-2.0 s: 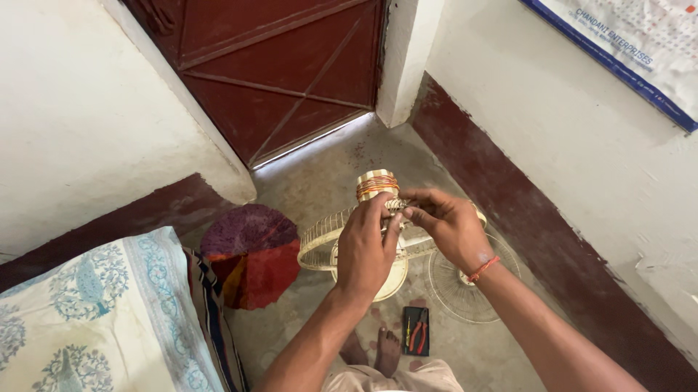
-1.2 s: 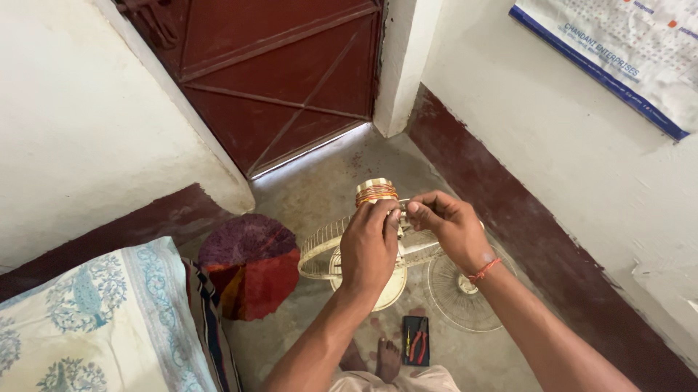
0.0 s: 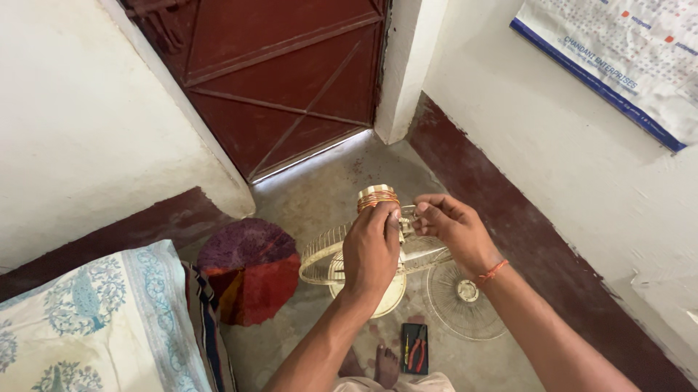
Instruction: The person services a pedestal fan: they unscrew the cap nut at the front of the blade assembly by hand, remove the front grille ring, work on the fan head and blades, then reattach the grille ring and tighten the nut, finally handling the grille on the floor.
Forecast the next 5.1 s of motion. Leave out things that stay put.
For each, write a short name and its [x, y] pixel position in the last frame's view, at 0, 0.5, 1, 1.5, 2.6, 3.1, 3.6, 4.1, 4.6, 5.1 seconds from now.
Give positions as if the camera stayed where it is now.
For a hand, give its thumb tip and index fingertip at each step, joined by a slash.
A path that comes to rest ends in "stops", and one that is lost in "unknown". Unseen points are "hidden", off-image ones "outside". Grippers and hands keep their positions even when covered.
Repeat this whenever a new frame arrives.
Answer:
thin metal wire fastener: [409, 209] [407, 209] [409, 209] [409, 209] [406, 210] [404, 211] [402, 212] [396, 217] [390, 223] [398, 211]
left hand: [395, 214]/[395, 207] [398, 218]/[394, 209] [398, 214]/[396, 209] [397, 213]/[395, 207] [393, 208]/[392, 204] [391, 207]/[390, 203] [390, 207]/[390, 202] [384, 206]/[384, 203] [380, 209]/[379, 210] [396, 216]/[389, 214]
right hand: [426, 208]/[417, 206] [420, 207]/[413, 210] [422, 204]/[414, 208] [421, 206]/[415, 204] [419, 210]/[413, 201] [418, 209]/[411, 203] [415, 212]/[409, 203] [425, 204]/[412, 204] [394, 233]/[393, 218] [407, 209]/[399, 209]

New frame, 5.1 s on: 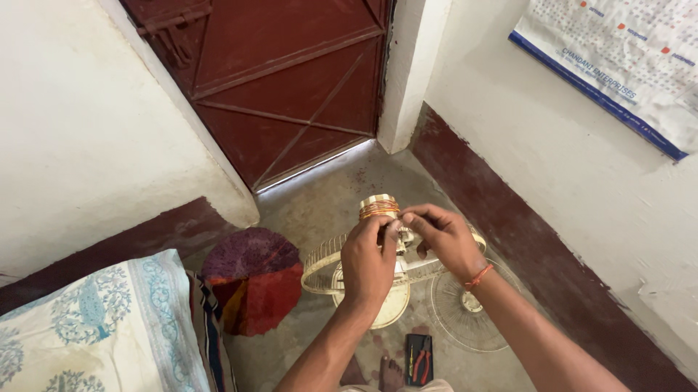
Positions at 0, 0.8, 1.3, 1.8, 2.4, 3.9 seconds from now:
thin metal wire fastener: [400, 220] [421, 201] [414, 231] [408, 232] [408, 233] [387, 233]
left hand: [397, 225]/[391, 223] [401, 241]/[402, 228] [402, 241]/[402, 228] [403, 242]/[400, 228] [402, 242]/[400, 229] [386, 242]/[383, 221]
right hand: [409, 218]/[401, 218] [427, 203]/[414, 206] [423, 237]/[423, 228] [415, 239]/[414, 229] [416, 237]/[416, 226] [394, 241]/[395, 223]

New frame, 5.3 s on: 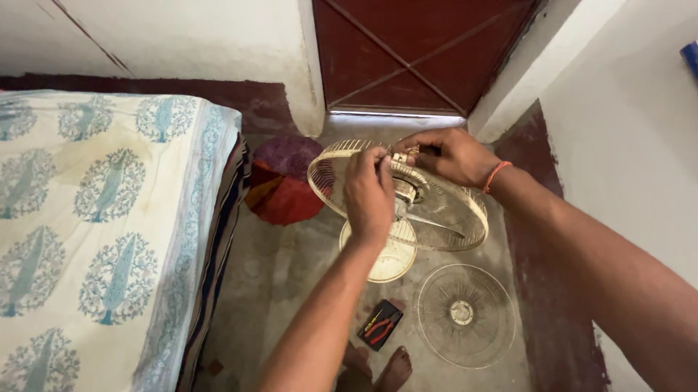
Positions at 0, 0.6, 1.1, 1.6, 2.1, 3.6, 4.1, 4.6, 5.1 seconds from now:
left hand: [389, 159]/[383, 151] [418, 168]/[393, 153] [411, 163]/[392, 158] [403, 156]/[386, 154] [406, 155]/[391, 151] stops
right hand: [408, 161]/[397, 147] [412, 159]/[398, 149] [404, 155]/[388, 151] [409, 138]/[388, 148] [375, 137]/[376, 140] [386, 144]/[380, 150] [383, 141]/[379, 147] [380, 141]/[386, 142] [378, 134]/[387, 140]

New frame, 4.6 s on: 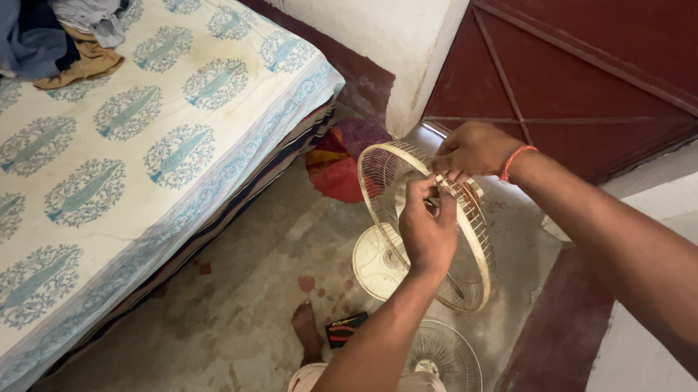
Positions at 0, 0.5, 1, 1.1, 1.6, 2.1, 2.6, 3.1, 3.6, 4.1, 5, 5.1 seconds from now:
right hand: [434, 164]/[440, 169] [435, 155]/[442, 167] [439, 166]/[440, 166] [439, 165]/[441, 167] [433, 145]/[443, 171] [443, 126]/[441, 143] [444, 125]/[443, 135] [439, 135]/[440, 142] [434, 142]/[438, 150] [437, 137]/[434, 146] [444, 132]/[440, 137] [438, 137]/[442, 140]

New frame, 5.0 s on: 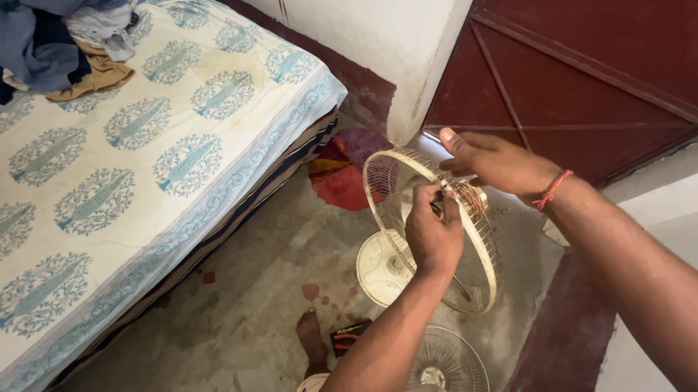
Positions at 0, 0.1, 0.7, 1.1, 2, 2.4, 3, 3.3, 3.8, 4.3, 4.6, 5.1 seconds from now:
left hand: [452, 194]/[440, 186] [453, 194]/[441, 187] [452, 193]/[439, 185] [450, 195]/[437, 182] [347, 163]/[431, 145] [346, 147]/[432, 151] [351, 160]/[430, 192] [339, 170]/[418, 208] [308, 208]/[384, 262] [309, 223]/[378, 289] [324, 226]/[384, 299] [340, 253]/[395, 327]
right hand: [450, 136]/[445, 141] [444, 140]/[447, 145] [446, 142]/[443, 147] [514, 125]/[453, 136] [569, 219]/[479, 165] [541, 248]/[464, 175] [506, 328]/[454, 225] [481, 353]/[440, 243] outside/[404, 307] unknown

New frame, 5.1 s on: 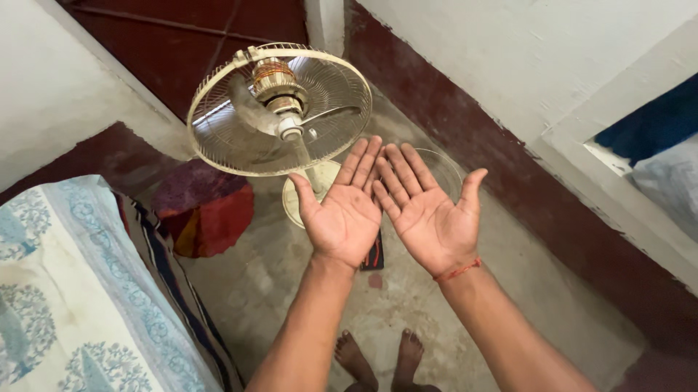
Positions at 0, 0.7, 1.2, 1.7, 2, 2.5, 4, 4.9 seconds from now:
left hand: [288, 170]/[366, 140] [310, 191]/[362, 171] [325, 209]/[363, 195] [332, 210]/[364, 197] [337, 206]/[367, 194] [337, 204]/[367, 193] [388, 195]/[403, 188] [387, 205]/[379, 212]
right hand: [489, 165]/[402, 144] [443, 189]/[386, 174] [421, 205]/[379, 196] [414, 207]/[376, 199] [419, 205]/[386, 195] [417, 204]/[385, 195] [399, 212]/[394, 202] [417, 237]/[424, 226]

